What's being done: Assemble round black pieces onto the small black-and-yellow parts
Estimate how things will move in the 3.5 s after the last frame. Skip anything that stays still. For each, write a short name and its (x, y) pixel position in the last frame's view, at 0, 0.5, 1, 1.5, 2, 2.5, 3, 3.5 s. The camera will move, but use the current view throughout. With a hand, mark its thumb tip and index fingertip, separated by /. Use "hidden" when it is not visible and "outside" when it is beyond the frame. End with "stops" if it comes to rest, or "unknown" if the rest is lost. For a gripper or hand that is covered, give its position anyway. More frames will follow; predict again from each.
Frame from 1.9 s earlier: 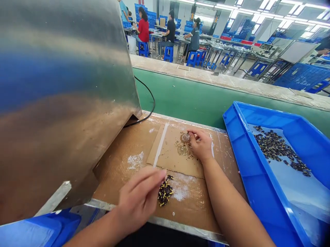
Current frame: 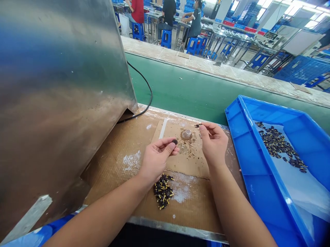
small black-and-yellow part: (197, 126) (193, 153) (187, 156) (191, 154) (187, 151) (185, 152) (186, 152) (188, 151)
round black piece: (175, 142) (178, 145) (178, 145) (179, 144) (182, 146) (183, 147) (183, 150) (187, 149)
left hand: (178, 144)/(175, 139) (180, 146)/(177, 145) (179, 150)/(183, 145) (181, 146)/(179, 145) (183, 148)/(181, 146) (184, 150)/(181, 148) (184, 152)/(181, 150) (184, 155)/(186, 150)
right hand: (201, 128)/(199, 126) (197, 153)/(196, 151) (192, 154)/(189, 154) (194, 152)/(192, 151) (188, 158)/(187, 151) (187, 158)/(186, 151) (188, 159)/(187, 153) (191, 158)/(189, 152)

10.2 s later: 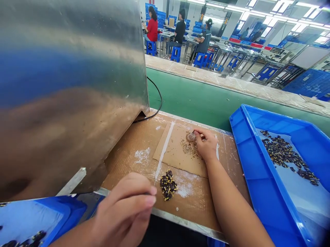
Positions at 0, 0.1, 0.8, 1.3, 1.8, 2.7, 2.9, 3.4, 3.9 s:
small black-and-yellow part: (194, 132) (195, 132) (195, 132) (198, 146) (189, 149) stops
left hand: (151, 202)/(162, 201) (164, 195)/(178, 191) (193, 144)/(190, 140) (189, 143)/(186, 143) (187, 143)/(185, 144) (187, 148)/(188, 147) (187, 150)/(188, 148) (184, 152)/(191, 147) (184, 154)/(191, 148)
right hand: (197, 132)/(194, 130) (198, 132)/(195, 130) (198, 132)/(195, 131) (201, 145)/(200, 144) (191, 155)/(192, 148) (191, 156)/(193, 148) stops

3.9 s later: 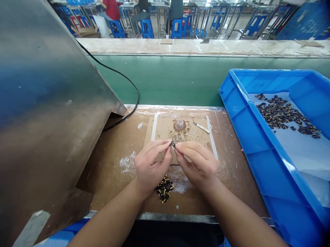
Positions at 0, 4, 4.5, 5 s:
small black-and-yellow part: hidden (156, 165) outside outside
right hand: (179, 153)/(174, 148) (150, 165)/(153, 158) outside unknown

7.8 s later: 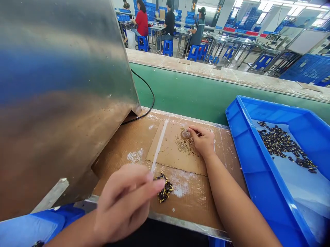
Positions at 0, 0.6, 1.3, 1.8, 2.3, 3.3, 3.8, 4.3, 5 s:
small black-and-yellow part: (188, 130) (189, 129) (195, 126) (190, 149) (187, 152) (184, 148) stops
round black piece: hidden (170, 139) (172, 139) (175, 143) (176, 144) (175, 142) (178, 143) (178, 144) (180, 146)
left hand: (149, 179)/(166, 179) (170, 138)/(172, 138) (173, 139)/(174, 139) (177, 144)/(177, 143) (176, 147)/(179, 139) (177, 144)/(177, 141) (178, 144)/(178, 143) (179, 145)/(178, 145) (180, 148)/(179, 146)
right hand: (190, 130)/(189, 128) (192, 128)/(190, 126) (199, 126)/(197, 126) (192, 148)/(191, 145) (189, 151)/(187, 150) (185, 152)/(185, 146) (184, 154)/(184, 148) stops

